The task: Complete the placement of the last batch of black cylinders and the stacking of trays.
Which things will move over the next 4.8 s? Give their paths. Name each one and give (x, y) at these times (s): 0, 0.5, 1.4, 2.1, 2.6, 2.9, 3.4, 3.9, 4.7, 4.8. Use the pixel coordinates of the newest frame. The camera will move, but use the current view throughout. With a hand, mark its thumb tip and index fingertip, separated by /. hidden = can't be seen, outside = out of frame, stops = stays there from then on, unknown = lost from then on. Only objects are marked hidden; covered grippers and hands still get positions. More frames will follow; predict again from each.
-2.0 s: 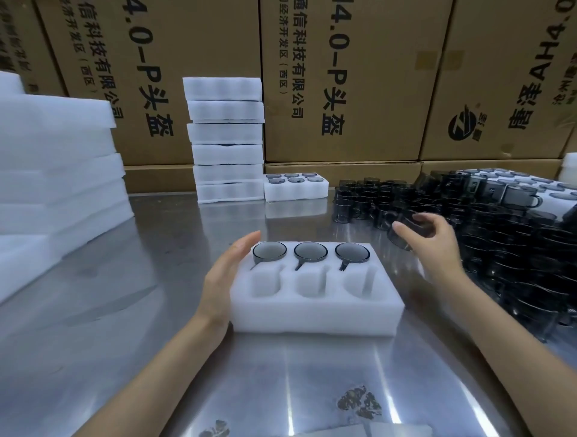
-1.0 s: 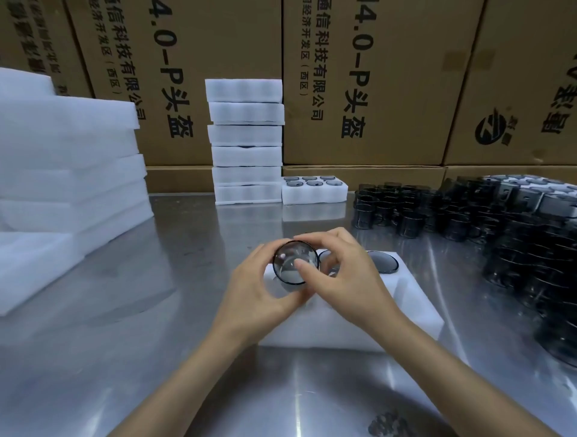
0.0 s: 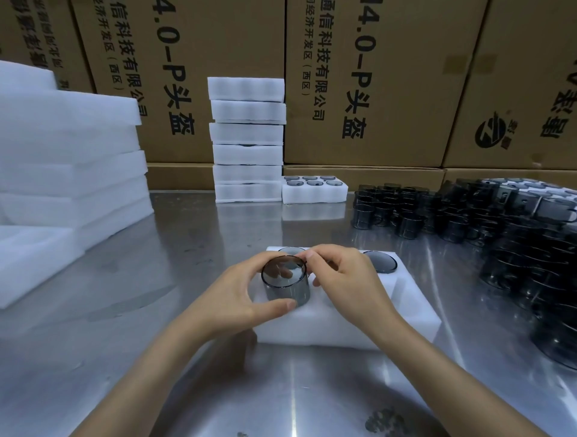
smoky black glass mug: (286, 280) (288, 283) (286, 286) (293, 294) (293, 291) (296, 278) stops
left hand: (296, 304)/(302, 258) (301, 314)/(297, 245) (304, 296)/(296, 248) (322, 330)/(309, 258) (319, 330)/(314, 265) (323, 320)/(317, 267) (320, 315)/(318, 266) (317, 314)/(317, 267) stops
right hand: (308, 251)/(289, 263) (306, 273)/(287, 238) (334, 250)/(319, 223) (304, 285)/(292, 259) (308, 272)/(293, 271) (396, 227)/(387, 217) (419, 225)/(429, 207) (417, 216)/(429, 199) (422, 213)/(434, 196) (423, 214)/(436, 201)

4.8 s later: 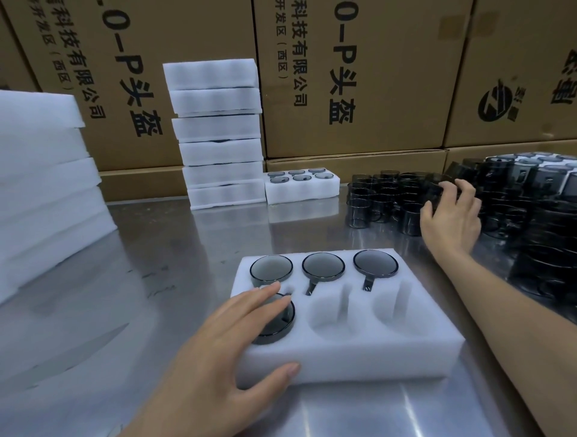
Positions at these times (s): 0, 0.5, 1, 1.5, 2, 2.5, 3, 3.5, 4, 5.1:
smoky black glass mug: (442, 195) (444, 192) (416, 205) (324, 294) (329, 305) (334, 308) (330, 312) (332, 317) (336, 310) (336, 310)
left hand: (297, 371)/(295, 299) (299, 377)/(298, 301) (297, 378)/(297, 303) (295, 375)/(294, 303) (295, 376)/(295, 297) (328, 387)/(320, 291) (319, 391)/(319, 309) (334, 381)/(322, 322) (335, 375)/(326, 310) (324, 363)/(324, 317)
right hand: (430, 205)/(444, 189) (441, 209)/(449, 199) (416, 201)/(421, 228) (314, 310)/(352, 310) (293, 339)/(344, 331) (335, 300)/(323, 255) (322, 328)/(301, 275) (327, 324)/(305, 282) (419, 246)/(426, 221) (411, 247)/(437, 228)

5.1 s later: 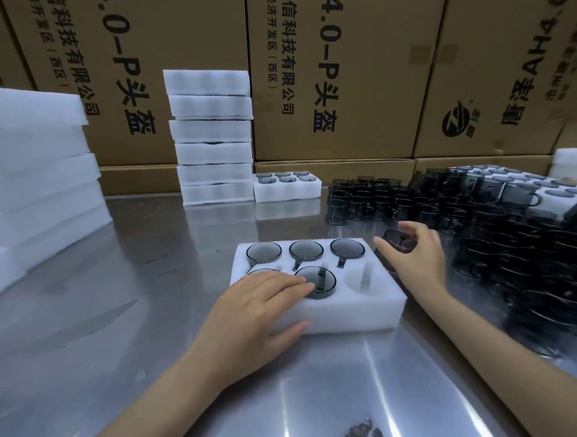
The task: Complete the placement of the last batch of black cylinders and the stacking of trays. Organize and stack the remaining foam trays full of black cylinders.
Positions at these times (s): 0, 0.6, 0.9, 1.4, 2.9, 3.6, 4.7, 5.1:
white foam tray: (316, 285) (316, 285) (316, 285) (316, 285) (316, 285) (294, 189) (289, 165) (289, 167)
smoky black glass mug: (264, 279) (264, 279) (264, 279) (264, 279) (264, 279) (250, 200) (263, 157) (263, 158)
smoky black glass mug: (316, 282) (316, 282) (316, 282) (316, 282) (316, 282) (292, 189) (286, 156) (287, 158)
smoky black glass mug: (397, 247) (369, 265) (372, 266) (370, 274) (365, 281) (333, 177) (306, 156) (306, 157)
left hand: (306, 318)/(307, 286) (306, 320)/(306, 288) (307, 318)/(306, 288) (327, 325)/(323, 274) (269, 280)/(241, 243) (246, 201)/(245, 191) (272, 252)/(266, 256) (272, 248)/(270, 252)
right hand: (377, 237)/(398, 223) (343, 269)/(354, 244) (346, 271)/(356, 252) (367, 253)/(358, 223) (373, 270)/(370, 272) (298, 193)/(294, 194) (287, 153)/(290, 164) (286, 160)/(303, 177)

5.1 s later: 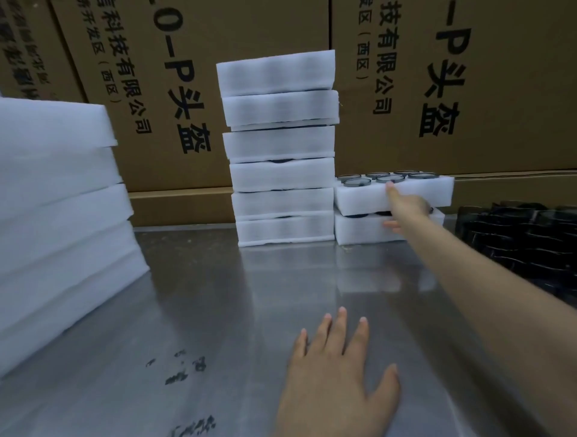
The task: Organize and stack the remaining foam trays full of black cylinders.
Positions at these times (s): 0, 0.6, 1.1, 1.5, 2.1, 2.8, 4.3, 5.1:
left hand: (399, 378)/(381, 360) (393, 362)/(368, 302) (366, 340)/(360, 309) outside/(388, 394) outside/(117, 413) outside outside outside
right hand: (388, 182)/(411, 205) (345, 234)/(365, 198) (358, 275)/(359, 260) (406, 402)/(395, 385) outside outside outside (567, 336)/outside

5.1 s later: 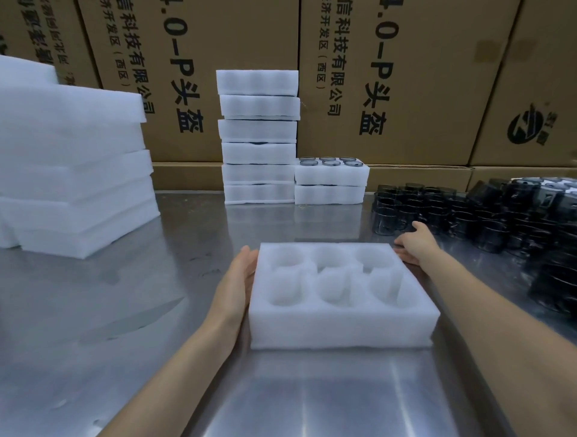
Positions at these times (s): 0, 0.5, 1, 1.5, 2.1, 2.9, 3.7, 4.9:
white foam tray: (341, 293) (341, 293) (341, 293) (361, 298) (369, 313) stops
smoky black glass mug: (385, 221) (385, 221) (380, 221) (386, 234) (305, 225) (310, 259) (309, 265) (312, 269)
left hand: (249, 248)/(284, 254) (254, 248)/(284, 254) (280, 250)/(295, 259) (280, 269)/(291, 255) (286, 275)/(286, 242) (283, 276)/(297, 246) (286, 278)/(301, 234) (301, 294)/(309, 254)
right hand: (400, 240)/(414, 221) (398, 240)/(406, 224) (389, 228)/(390, 229) (387, 234)/(388, 237) (310, 217)/(318, 228) (301, 257)/(296, 238) (327, 259)/(305, 227) (433, 245)/(432, 237)

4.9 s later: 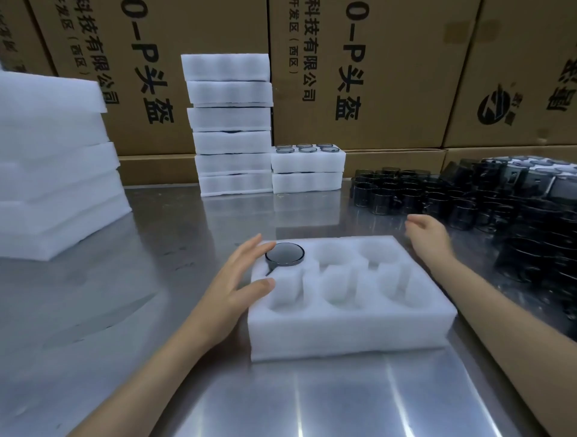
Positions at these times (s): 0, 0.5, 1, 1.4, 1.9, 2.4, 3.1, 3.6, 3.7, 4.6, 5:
smoky black glass mug: (381, 202) (381, 202) (387, 202) (389, 225) (370, 227) (328, 244) (330, 241) (332, 244) (336, 245) (330, 256) (328, 255)
left hand: (273, 281)/(280, 240) (273, 284)/(285, 245) (274, 285)/(286, 247) (269, 283)/(286, 250) (269, 284)/(286, 251) (269, 283)/(286, 249) (270, 284)/(287, 250) (274, 280)/(287, 244) (284, 274)/(295, 236) (315, 285)/(325, 237) (321, 272)/(326, 239)
right hand: (407, 226)/(406, 218) (397, 208)/(401, 193) (389, 208)/(386, 220) (388, 215)/(386, 225) (357, 197)/(354, 207) (313, 232)/(309, 256) (323, 236)/(322, 239) (327, 238)/(321, 237) (334, 229)/(320, 216) (331, 256)/(305, 237) (328, 246)/(318, 230)

